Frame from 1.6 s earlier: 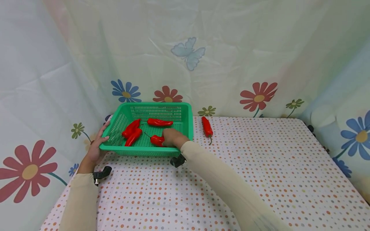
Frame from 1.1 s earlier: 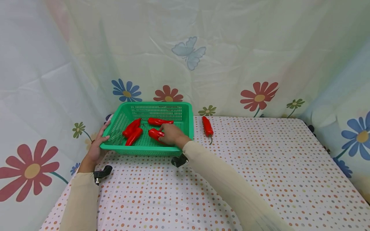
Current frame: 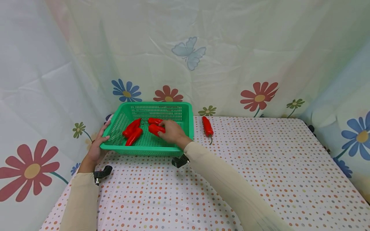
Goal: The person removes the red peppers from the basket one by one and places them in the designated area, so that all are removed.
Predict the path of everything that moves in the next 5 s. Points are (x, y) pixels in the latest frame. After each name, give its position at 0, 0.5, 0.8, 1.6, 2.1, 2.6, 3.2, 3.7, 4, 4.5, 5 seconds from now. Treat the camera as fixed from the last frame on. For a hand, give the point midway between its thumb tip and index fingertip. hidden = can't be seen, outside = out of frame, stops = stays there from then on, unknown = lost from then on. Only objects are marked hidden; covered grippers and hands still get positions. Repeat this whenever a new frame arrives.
plump red pepper: (157, 130) (157, 128) (158, 127) (159, 123) (161, 120) (163, 117) (164, 116) (166, 115) (169, 115) (171, 114) (174, 112)
right hand: (167, 129) (168, 128) (168, 127) (169, 123) (170, 121) (172, 116) (173, 115) (175, 115) (178, 114) (180, 113) (182, 112)

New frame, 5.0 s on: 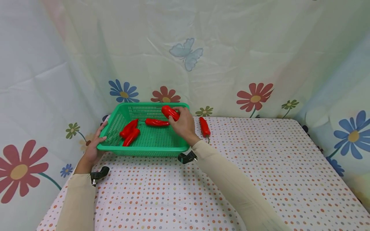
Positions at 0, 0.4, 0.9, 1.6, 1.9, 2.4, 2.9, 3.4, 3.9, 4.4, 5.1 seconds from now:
plump red pepper: (171, 113) (173, 112) (176, 112) (182, 113) (186, 113) (189, 113) (192, 113) (195, 113) (199, 113) (204, 114) (212, 115)
right hand: (180, 112) (182, 112) (186, 111) (191, 112) (195, 112) (199, 112) (202, 112) (205, 112) (208, 113) (214, 113) (222, 115)

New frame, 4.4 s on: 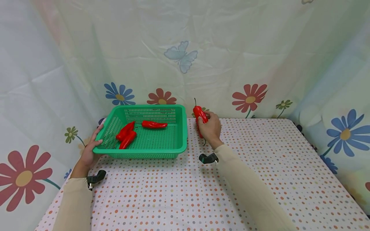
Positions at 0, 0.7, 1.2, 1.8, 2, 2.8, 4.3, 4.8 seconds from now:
plump red pepper: (201, 115) (208, 116) (212, 119) (215, 122) (216, 124) (217, 126) (217, 130) (217, 130)
right hand: (210, 115) (218, 116) (222, 119) (226, 122) (227, 124) (228, 126) (227, 116) (195, 117)

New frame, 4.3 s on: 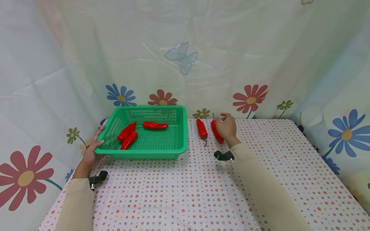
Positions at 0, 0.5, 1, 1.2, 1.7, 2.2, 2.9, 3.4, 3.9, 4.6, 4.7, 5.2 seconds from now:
right hand: (227, 116) (196, 117) (176, 131) (170, 137) (158, 142) (144, 146) (137, 145) (138, 144) (142, 143) (142, 139) (141, 138) (136, 135)

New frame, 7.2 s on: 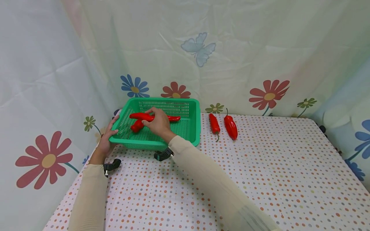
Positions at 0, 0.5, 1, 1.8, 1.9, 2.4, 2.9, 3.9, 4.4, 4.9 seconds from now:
long red pepper: (143, 116) (145, 115) (149, 113) (153, 111) (153, 111) (157, 110) (159, 110) (164, 107) (166, 107) (167, 106)
right hand: (153, 117) (155, 115) (159, 114) (163, 112) (164, 112) (166, 111) (169, 111) (173, 108) (175, 107) (177, 107)

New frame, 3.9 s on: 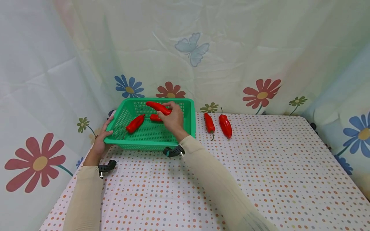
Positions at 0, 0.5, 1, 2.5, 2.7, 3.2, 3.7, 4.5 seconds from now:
long red pepper: (159, 107) (161, 107) (162, 106) (167, 104) (169, 104) (173, 104) (178, 104) (185, 103)
right hand: (168, 108) (171, 107) (172, 107) (177, 105) (179, 105) (183, 104) (187, 104) (194, 103)

